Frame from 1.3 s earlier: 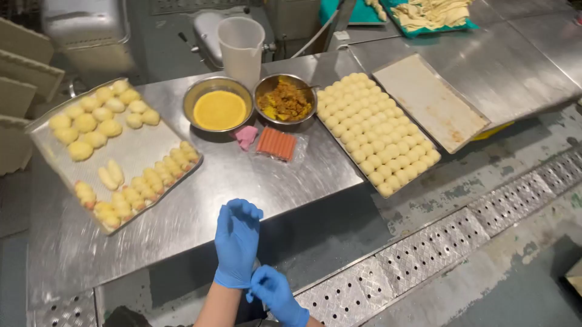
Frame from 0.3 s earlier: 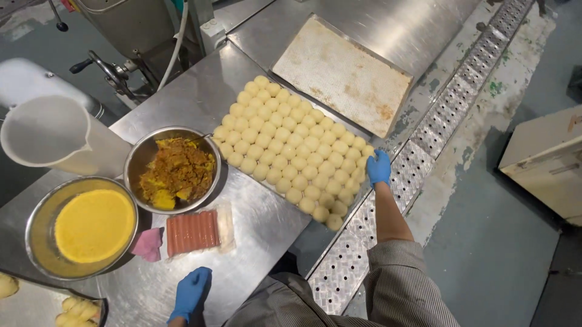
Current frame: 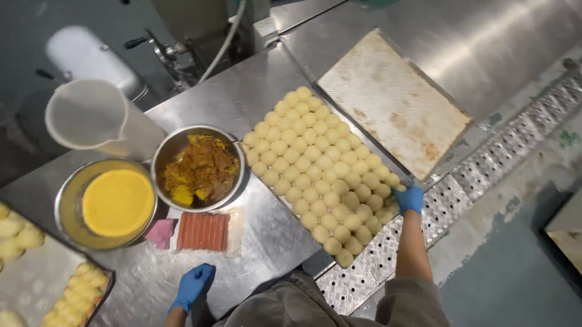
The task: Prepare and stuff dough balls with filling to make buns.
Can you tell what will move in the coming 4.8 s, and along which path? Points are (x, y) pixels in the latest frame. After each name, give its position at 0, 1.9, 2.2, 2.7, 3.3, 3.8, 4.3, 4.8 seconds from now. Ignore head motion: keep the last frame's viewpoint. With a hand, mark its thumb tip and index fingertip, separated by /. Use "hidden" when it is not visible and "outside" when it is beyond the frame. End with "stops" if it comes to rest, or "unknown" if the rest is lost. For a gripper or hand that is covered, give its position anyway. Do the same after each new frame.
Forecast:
dough ball (stuffed bun): (399, 189) hidden (233, 256) outside outside (157, 325) (152, 314) (167, 319)
baking tray of shaped buns: (41, 277) (27, 322) outside (65, 321) stops
round filled bun: outside outside outside (54, 290) (97, 265) stops
left hand: (211, 266)/(212, 269) (106, 307)/(106, 306) outside (52, 300)/(61, 300) (47, 268)/(48, 263) (31, 255)/(35, 250) (13, 296)/(9, 288) (166, 318)/(173, 307)

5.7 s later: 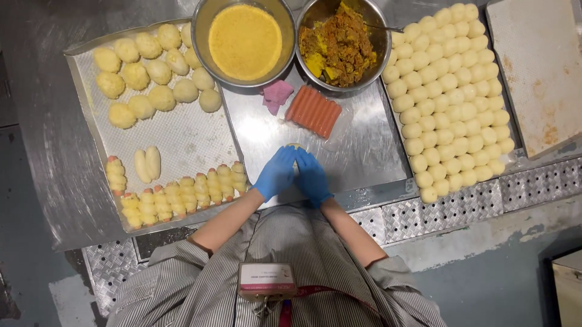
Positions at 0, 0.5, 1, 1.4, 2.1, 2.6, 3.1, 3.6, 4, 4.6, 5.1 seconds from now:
dough ball (stuffed bun): (295, 154) (296, 147) (296, 147) (298, 143) (299, 149) (297, 150) (299, 149) (297, 146) (289, 150) (289, 151) (304, 129)
left hand: (289, 171)/(293, 154) (287, 159)/(294, 141) (290, 161)/(295, 136) (293, 166)/(296, 143) (289, 169)/(293, 160) (293, 161)/(297, 136) (290, 171)/(289, 145) (290, 183)/(293, 166) (282, 140)/(280, 129) (277, 148)/(272, 135) (291, 117)/(305, 113)
right hand: (297, 169)/(297, 152) (303, 159)/(295, 136) (305, 158)/(301, 138) (301, 164)/(298, 145) (302, 170)/(302, 154) (296, 158)/(300, 135) (296, 175)/(304, 153) (295, 175)/(294, 158) (288, 153)/(291, 130) (289, 152)/(291, 144) (321, 121)/(316, 111)

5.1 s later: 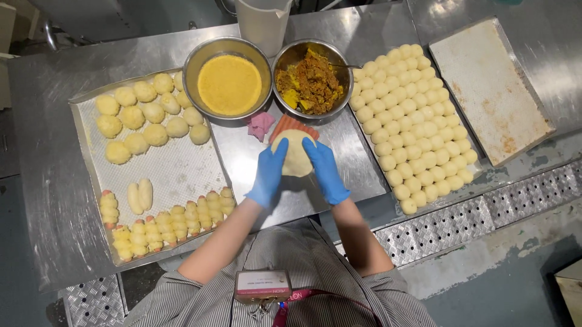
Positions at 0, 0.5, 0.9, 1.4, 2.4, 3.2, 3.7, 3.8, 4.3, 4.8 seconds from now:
dough ball (stuffed bun): (294, 153) (340, 133) (337, 135) (335, 148) (292, 174) (305, 152) (287, 159) (286, 161) (292, 162) (298, 161)
steel bowl of filling: (312, 80) (312, 80) (312, 80) (312, 80) (313, 82) (322, 104) stops
metal spoon: (345, 66) (345, 66) (345, 66) (345, 66) (345, 66) (345, 66) (350, 101) (349, 100) (337, 118) (327, 131)
left hand: (282, 143)/(293, 139) (293, 127)/(319, 133) (325, 126)/(327, 120) (330, 164)/(332, 142) (284, 166)/(292, 160) (295, 155)/(306, 147) (276, 159)/(284, 151) (274, 159)/(280, 151) (281, 156)/(289, 152) (288, 154)/(295, 151)
right hand: (307, 144)/(302, 137) (340, 133)/(338, 124) (347, 125)/(342, 114) (332, 148)/(331, 115) (327, 113)/(328, 128) (309, 153)/(317, 128) (358, 100)/(359, 101) (360, 96)/(360, 99) (350, 129)/(347, 124) (334, 142)/(333, 139)

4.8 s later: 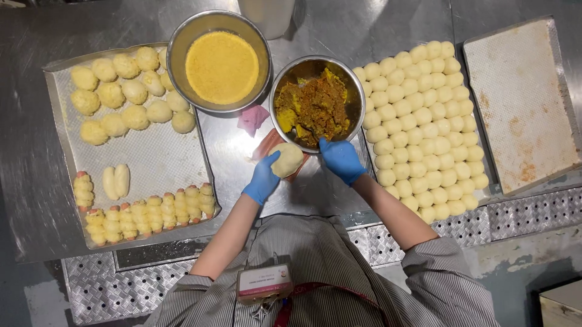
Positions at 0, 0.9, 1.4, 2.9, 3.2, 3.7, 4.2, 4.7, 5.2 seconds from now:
dough ball (stuffed bun): (286, 160) (292, 163) (291, 160) (279, 158) (293, 139) (279, 139) (290, 161) (292, 170) (296, 180)
metal spoon: (320, 134) (312, 129) (316, 143) (319, 149) (301, 142) (329, 143) (341, 146) stops
left hand: (276, 152)/(285, 148) (280, 157)/(291, 152) (279, 157)/(290, 152) (268, 148)/(278, 140) (295, 143)/(288, 128) (275, 134)/(278, 121) (288, 157)/(294, 142) (294, 170)/(294, 149) (296, 177)/(300, 155)
right hand: (326, 148)/(326, 144) (322, 137)/(319, 133) (322, 148)/(323, 147) (333, 152)/(330, 148) (315, 167)/(313, 152) (340, 147)/(340, 140) (311, 165)/(312, 156) (308, 177)/(310, 169) (308, 181)/(308, 169)

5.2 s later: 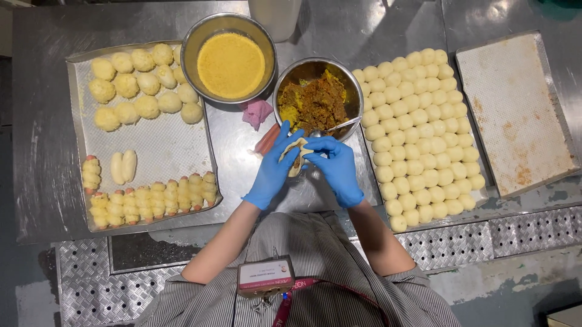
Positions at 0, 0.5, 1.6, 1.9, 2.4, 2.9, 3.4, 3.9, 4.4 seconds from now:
dough ball (stuffed bun): (296, 155) (298, 160) (292, 171) (297, 156) (301, 162) (306, 158) (309, 161) (297, 168) (285, 165)
left hand: (296, 151)/(299, 132) (292, 161)/(302, 134) (286, 170)/(287, 143) (293, 165)/(293, 155) (296, 163)/(300, 151) (302, 159)/(304, 146) (303, 166)/(313, 143) (295, 147)/(305, 140) (290, 140)/(302, 149)
right hand: (307, 156)/(307, 145) (307, 159)/(304, 146) (296, 175)/(292, 167) (307, 161)/(307, 148) (307, 165)/(305, 157) (309, 159)/(313, 154) (308, 163)/(310, 146) (298, 163)/(298, 151) (290, 168)/(285, 154)

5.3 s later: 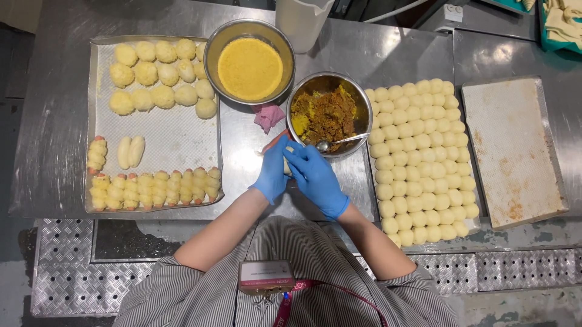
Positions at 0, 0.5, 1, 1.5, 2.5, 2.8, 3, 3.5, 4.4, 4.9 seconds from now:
dough ball (stuffed bun): (288, 162) (292, 159) (292, 137) (286, 150) (268, 146) (259, 125) (253, 112) (238, 81) stops
small dough ball: (461, 230) (461, 230) (461, 230) (461, 230) (461, 230) (461, 230) (461, 230) (461, 230) (461, 230) (476, 230)
left hand: (285, 136)/(297, 147) (286, 140)/(301, 144) (275, 125)/(287, 123) (278, 136)/(283, 128) (263, 133)/(279, 121) (246, 65)/(249, 58) (249, 54)/(243, 38) (282, 143)/(278, 139) (336, 176)/(338, 168) (331, 168)/(334, 160)
right hand: (291, 168)/(284, 151) (296, 160)/(289, 142) (299, 165)/(301, 134) (299, 160)/(294, 153) (254, 128)/(256, 91) (314, 122)/(323, 93) (330, 141)/(341, 117) (397, 179)/(407, 178) (466, 228)/(477, 224) (476, 228)/(487, 231)

